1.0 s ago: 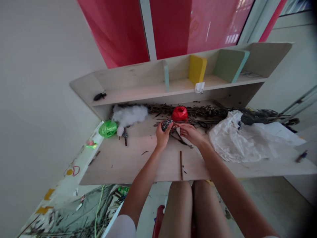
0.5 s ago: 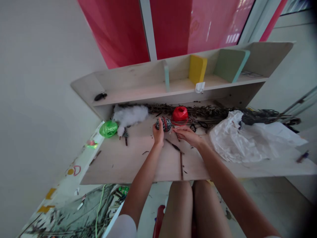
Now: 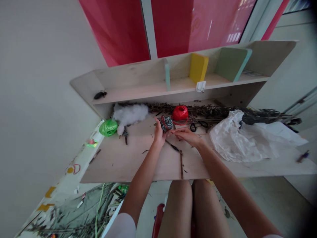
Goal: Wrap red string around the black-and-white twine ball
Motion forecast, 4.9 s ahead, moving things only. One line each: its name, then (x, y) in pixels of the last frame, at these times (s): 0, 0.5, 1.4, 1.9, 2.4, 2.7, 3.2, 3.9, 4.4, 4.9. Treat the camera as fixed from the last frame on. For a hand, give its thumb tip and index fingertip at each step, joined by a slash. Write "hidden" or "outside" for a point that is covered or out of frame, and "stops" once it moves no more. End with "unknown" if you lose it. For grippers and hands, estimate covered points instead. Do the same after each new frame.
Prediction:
black-and-white twine ball: (164, 123) (163, 123) (169, 129) (175, 137) (177, 139) (178, 141) (172, 130) (165, 126) stops
red string: (169, 130) (171, 129) (177, 125) (179, 128) (180, 133) (180, 135) (178, 125) (173, 125) (169, 129) (166, 130)
dark pointed twig: (173, 148) (171, 151) (172, 142) hidden hidden hidden (178, 138) (177, 134) hidden hidden
right hand: (173, 132)/(170, 135) (174, 130)/(172, 133) (179, 125)/(180, 127) (181, 123)/(184, 127) (182, 123)/(184, 125) (182, 123)/(183, 126) (181, 123)/(180, 125) (177, 128)/(175, 129) (173, 133)/(171, 137) (172, 135)/(169, 139)

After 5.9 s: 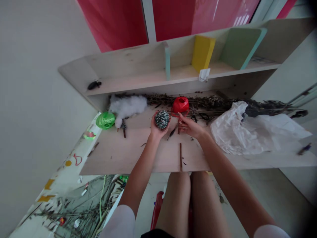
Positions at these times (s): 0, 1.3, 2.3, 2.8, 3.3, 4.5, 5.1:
black-and-white twine ball: (162, 120) (176, 127) (165, 119) (165, 119) (163, 119) (163, 119) (173, 127)
red string: (174, 116) (179, 118) (167, 123) (167, 125) (166, 128) (174, 116) (179, 118)
dark pointed twig: (172, 133) hidden hidden hidden hidden (176, 121) hidden
left hand: (157, 113)/(166, 113) (178, 120)/(178, 117) (155, 115)/(159, 115) (154, 113)/(162, 115) (151, 114)/(158, 112) (160, 112)/(170, 115) (172, 118)/(176, 117)
right hand: (180, 114)/(181, 123) (183, 114)/(181, 116) (174, 127)/(170, 130) (173, 129)/(169, 132) (172, 130)/(169, 134) (180, 116)/(176, 116) (183, 113)/(183, 116)

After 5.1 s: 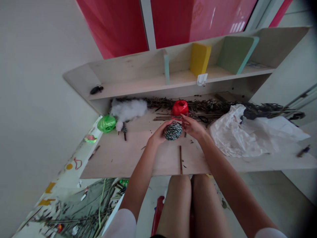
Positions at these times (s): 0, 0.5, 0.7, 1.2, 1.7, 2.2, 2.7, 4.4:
black-and-white twine ball: (173, 130) (177, 137) (176, 136) (178, 143) (178, 135) (170, 126) (170, 126) (164, 123)
red string: (178, 121) (181, 129) (181, 128) (180, 136) (178, 131) (172, 121) (174, 120) (167, 129)
left hand: (171, 121)/(176, 120) (180, 127)/(184, 127) (180, 126)/(183, 126) (184, 132)/(189, 135) (178, 121)/(181, 129) (163, 117)/(167, 120) (172, 122)/(170, 119) (152, 116)/(159, 115)
right hand: (182, 116)/(183, 119) (184, 115)/(184, 116) (186, 114)/(185, 115) (186, 113)/(185, 115) (187, 113)/(186, 115) (182, 118)/(179, 119) (181, 121)/(179, 123) (172, 135)/(169, 139)

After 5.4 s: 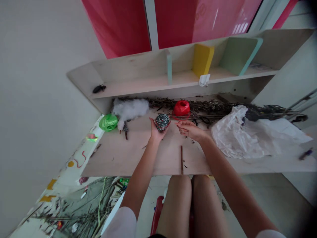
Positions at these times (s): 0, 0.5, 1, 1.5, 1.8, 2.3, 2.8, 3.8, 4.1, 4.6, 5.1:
black-and-white twine ball: (162, 122) (168, 122) (168, 121) (171, 122) stops
left hand: (151, 117)/(163, 114) (160, 114)/(167, 113) (162, 115)/(169, 114) (161, 115)/(176, 119) (164, 116)/(173, 117) (165, 116)/(173, 117) (165, 116)/(175, 118) (179, 122)/(174, 118) (172, 117)/(173, 115) (165, 115)/(168, 113) (168, 115)/(169, 113)
right hand: (178, 126)/(179, 127) (178, 124)/(181, 125) (178, 124)/(181, 127) (180, 122)/(181, 125) (181, 121)/(182, 123) (183, 119)/(182, 119) unknown

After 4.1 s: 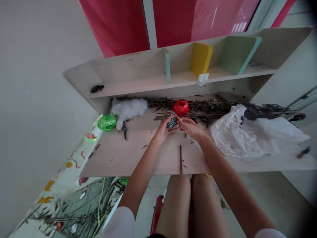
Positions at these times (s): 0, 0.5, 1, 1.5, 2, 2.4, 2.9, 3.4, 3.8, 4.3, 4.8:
red string: (176, 118) (175, 118) (176, 119) (173, 121) (177, 120) (174, 125) (179, 120) (178, 119) stops
left hand: (171, 117)/(172, 115) (164, 115)/(167, 112) (167, 115)/(168, 112) (160, 113)/(164, 113) (161, 115)/(172, 116) (165, 114)/(172, 116) (166, 114)/(171, 116) (172, 117)/(173, 115) (168, 116)/(171, 114) (166, 114)/(171, 113) (165, 114)/(167, 112)

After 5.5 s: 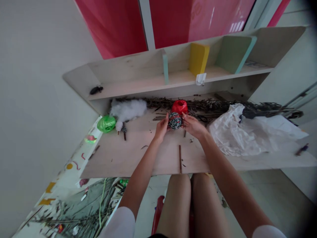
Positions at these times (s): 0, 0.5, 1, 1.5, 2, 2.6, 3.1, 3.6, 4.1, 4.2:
black-and-white twine ball: (174, 120) (173, 120) (168, 119) (170, 122) (170, 121) (168, 119) (167, 120) (170, 121) (173, 122) (173, 122)
red string: (178, 119) (177, 118) (174, 117) (176, 118) (174, 120) (173, 121) (175, 119) (175, 123) (173, 126) (173, 126)
left hand: (168, 115)/(173, 119) (173, 117)/(173, 117) (160, 115)/(165, 113) (167, 116)/(167, 112) (165, 116)/(167, 112) (160, 114)/(169, 114) (160, 115)/(172, 117) (164, 116)/(175, 118) (165, 115)/(167, 116) (166, 114)/(167, 119)
right hand: (182, 116)/(182, 116) (181, 118)/(181, 119) (179, 119)/(180, 121) (180, 119)/(180, 119) (181, 117)/(181, 116) (181, 119)/(180, 118) (179, 119)/(179, 120) (178, 120)/(179, 122) (181, 118)/(179, 116) (181, 118)/(179, 116)

